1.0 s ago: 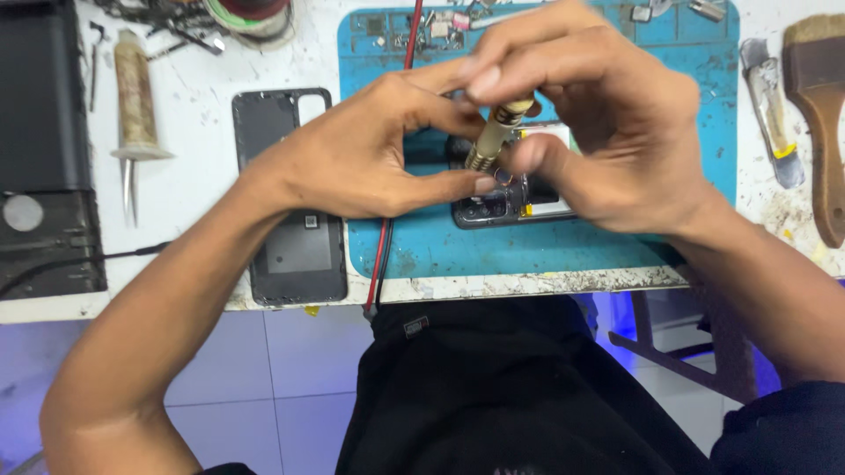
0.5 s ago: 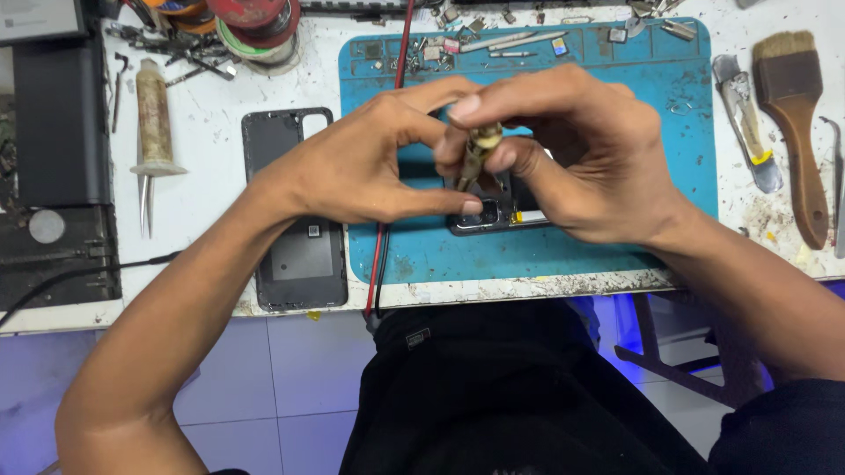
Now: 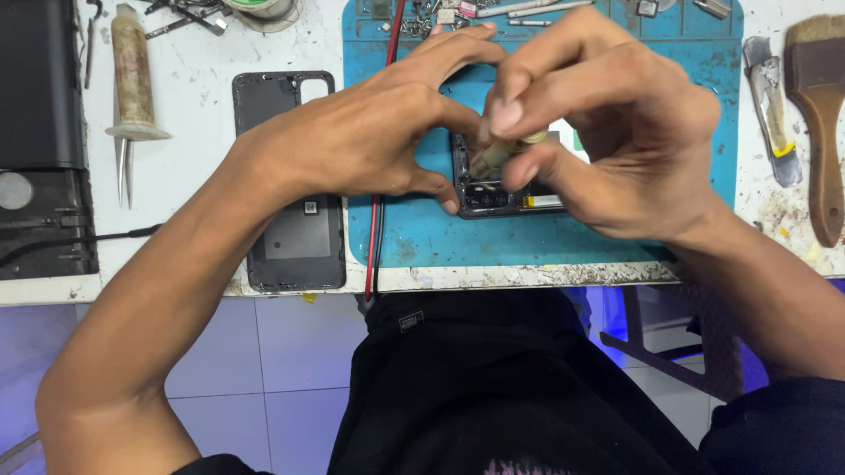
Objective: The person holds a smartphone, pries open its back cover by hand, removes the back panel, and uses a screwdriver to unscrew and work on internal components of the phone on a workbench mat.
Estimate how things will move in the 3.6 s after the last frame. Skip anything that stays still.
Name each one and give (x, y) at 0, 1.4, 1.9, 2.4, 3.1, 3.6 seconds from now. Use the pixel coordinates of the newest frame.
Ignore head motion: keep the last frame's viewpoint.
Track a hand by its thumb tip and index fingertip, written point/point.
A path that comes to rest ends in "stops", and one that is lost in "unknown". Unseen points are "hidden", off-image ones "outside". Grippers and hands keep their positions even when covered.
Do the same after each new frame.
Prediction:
gold-handled screwdriver: (499, 152) (481, 140) (515, 99) (498, 118) (481, 174) (484, 156)
left hand: (449, 218)/(474, 162) (448, 203)/(463, 141) (449, 200)/(462, 152) (453, 206)/(458, 139) (464, 203)/(475, 138) (460, 210)/(465, 158)
right hand: (501, 167)/(508, 107) (485, 193)/(482, 104) (521, 125)/(573, 32) (512, 150)/(536, 85) (503, 195)/(503, 158) (513, 185)/(515, 117)

